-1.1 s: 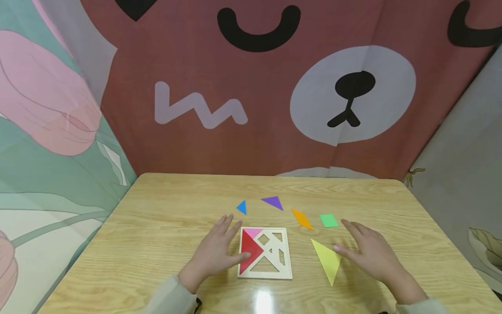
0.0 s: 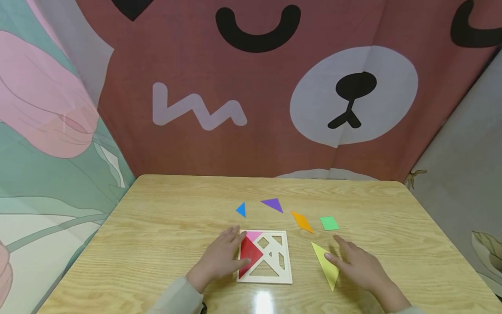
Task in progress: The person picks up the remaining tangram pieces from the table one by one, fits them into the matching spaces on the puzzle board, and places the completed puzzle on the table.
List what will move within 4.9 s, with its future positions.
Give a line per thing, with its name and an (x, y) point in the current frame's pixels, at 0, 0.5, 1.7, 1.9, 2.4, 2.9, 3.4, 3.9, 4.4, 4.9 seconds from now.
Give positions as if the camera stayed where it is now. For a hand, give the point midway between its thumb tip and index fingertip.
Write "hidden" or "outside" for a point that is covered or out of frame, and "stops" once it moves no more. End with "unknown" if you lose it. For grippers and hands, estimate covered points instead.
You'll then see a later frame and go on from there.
large yellow triangle piece: (328, 263) (328, 263) (328, 263) (328, 263) (327, 261) (324, 260) (327, 255) (320, 250) (306, 249) (300, 251)
right hand: (333, 246) (334, 256) (333, 266) (333, 265) (332, 266) (330, 263) (335, 255) (330, 245) (316, 246) (311, 247)

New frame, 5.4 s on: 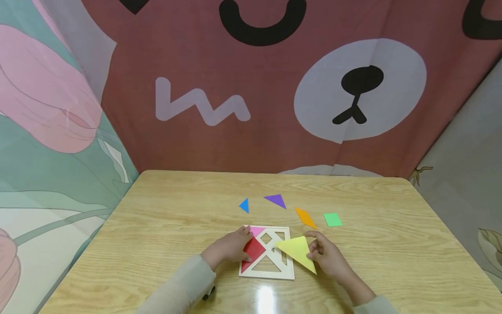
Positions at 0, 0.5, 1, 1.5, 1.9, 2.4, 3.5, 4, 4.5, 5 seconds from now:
large yellow triangle piece: (299, 251) (293, 254) (290, 255) (290, 256) (289, 257) (286, 258) (279, 260) (275, 260) (273, 260) (269, 262)
right hand: (308, 246) (302, 248) (299, 249) (297, 248) (296, 250) (294, 251) (286, 252) (281, 253) (280, 253) (275, 254)

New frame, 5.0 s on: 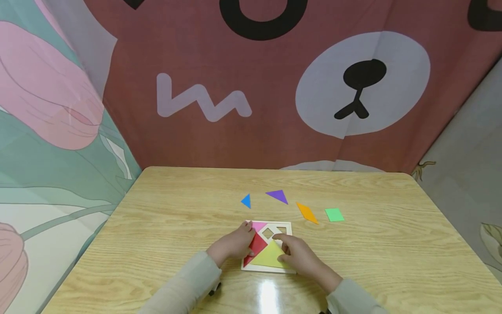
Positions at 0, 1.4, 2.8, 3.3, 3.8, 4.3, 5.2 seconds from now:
right hand: (277, 249) (272, 251) (272, 253) (274, 255) (275, 257) (283, 248) (306, 228)

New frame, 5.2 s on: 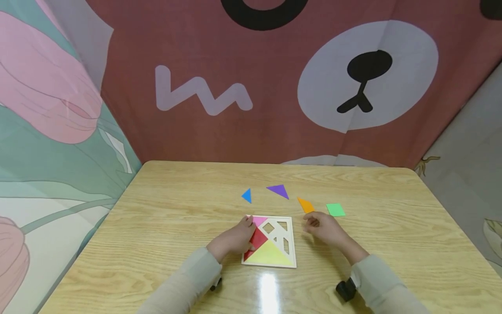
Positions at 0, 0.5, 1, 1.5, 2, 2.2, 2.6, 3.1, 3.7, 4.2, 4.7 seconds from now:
right hand: (306, 224) (308, 218) (310, 217) (309, 213) stops

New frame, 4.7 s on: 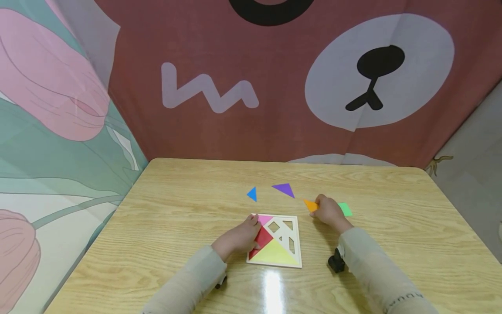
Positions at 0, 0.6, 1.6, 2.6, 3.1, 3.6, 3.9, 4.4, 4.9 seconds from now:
orange parallelogram piece: (312, 206) (318, 214) (320, 216) (314, 217) (313, 218) (311, 218) (309, 219) (307, 221) (304, 223)
right hand: (316, 210) (322, 213) (324, 211) (315, 208) (314, 209) (312, 209) (311, 209) (308, 211) (305, 213)

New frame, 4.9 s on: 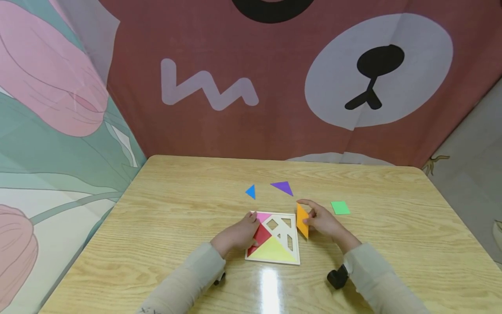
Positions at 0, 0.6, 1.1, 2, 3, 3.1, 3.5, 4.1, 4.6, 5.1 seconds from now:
orange parallelogram piece: (303, 221) (300, 221) (298, 222) (293, 229) (291, 235) (291, 236) (291, 237) (291, 240) stops
right hand: (304, 211) (301, 211) (299, 212) (293, 219) (290, 226) (290, 228) (290, 230) (289, 232) stops

